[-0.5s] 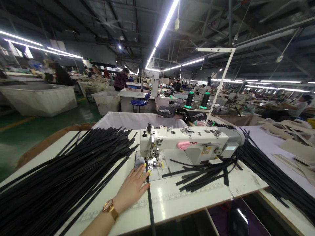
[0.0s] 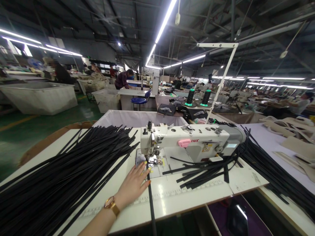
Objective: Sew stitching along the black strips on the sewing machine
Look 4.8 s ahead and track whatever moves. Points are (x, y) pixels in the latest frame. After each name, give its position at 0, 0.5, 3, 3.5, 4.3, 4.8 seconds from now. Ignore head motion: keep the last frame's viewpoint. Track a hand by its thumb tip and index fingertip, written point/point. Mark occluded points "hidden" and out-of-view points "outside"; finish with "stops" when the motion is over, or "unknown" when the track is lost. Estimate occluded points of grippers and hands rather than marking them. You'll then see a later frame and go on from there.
left hand: (149, 181)/(151, 168) (149, 182)/(150, 170) (148, 179)/(151, 167) (147, 178)/(150, 168) (141, 173)/(147, 169) (143, 175)/(148, 169)

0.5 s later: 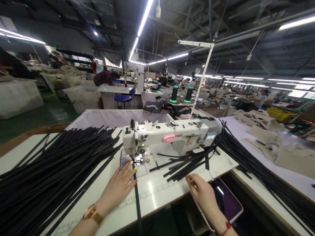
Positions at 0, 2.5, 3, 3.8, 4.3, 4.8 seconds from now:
left hand: (135, 181)/(137, 169) (134, 178)/(137, 166) (134, 178)/(136, 167) (127, 173)/(132, 168) (128, 175)/(134, 168) (130, 176)/(134, 167)

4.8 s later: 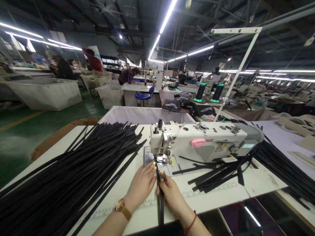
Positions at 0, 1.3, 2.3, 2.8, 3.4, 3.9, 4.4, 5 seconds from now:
long black fabric strip: hidden hidden hidden hidden (138, 149) (129, 153) stops
long black fabric strip: (160, 200) (159, 197) hidden hidden (160, 191) (153, 204) stops
small thread snips: (165, 178) (166, 178) hidden hidden hidden (147, 166) stops

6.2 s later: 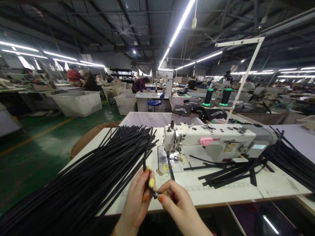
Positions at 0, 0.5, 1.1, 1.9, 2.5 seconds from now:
long black fabric strip: (145, 161) (142, 165) (142, 166) (143, 172) (146, 171)
small thread snips: (158, 194) (160, 202) (157, 203) (171, 204) (177, 203)
left hand: (149, 172)/(147, 174) (147, 177)/(145, 178) (147, 178)/(145, 180) (155, 178)/(153, 173) (158, 177)/(156, 172)
right hand: (159, 195)/(159, 198) (159, 204)/(161, 205) (156, 206)/(158, 206) (171, 207)/(171, 203) (176, 206)/(176, 203)

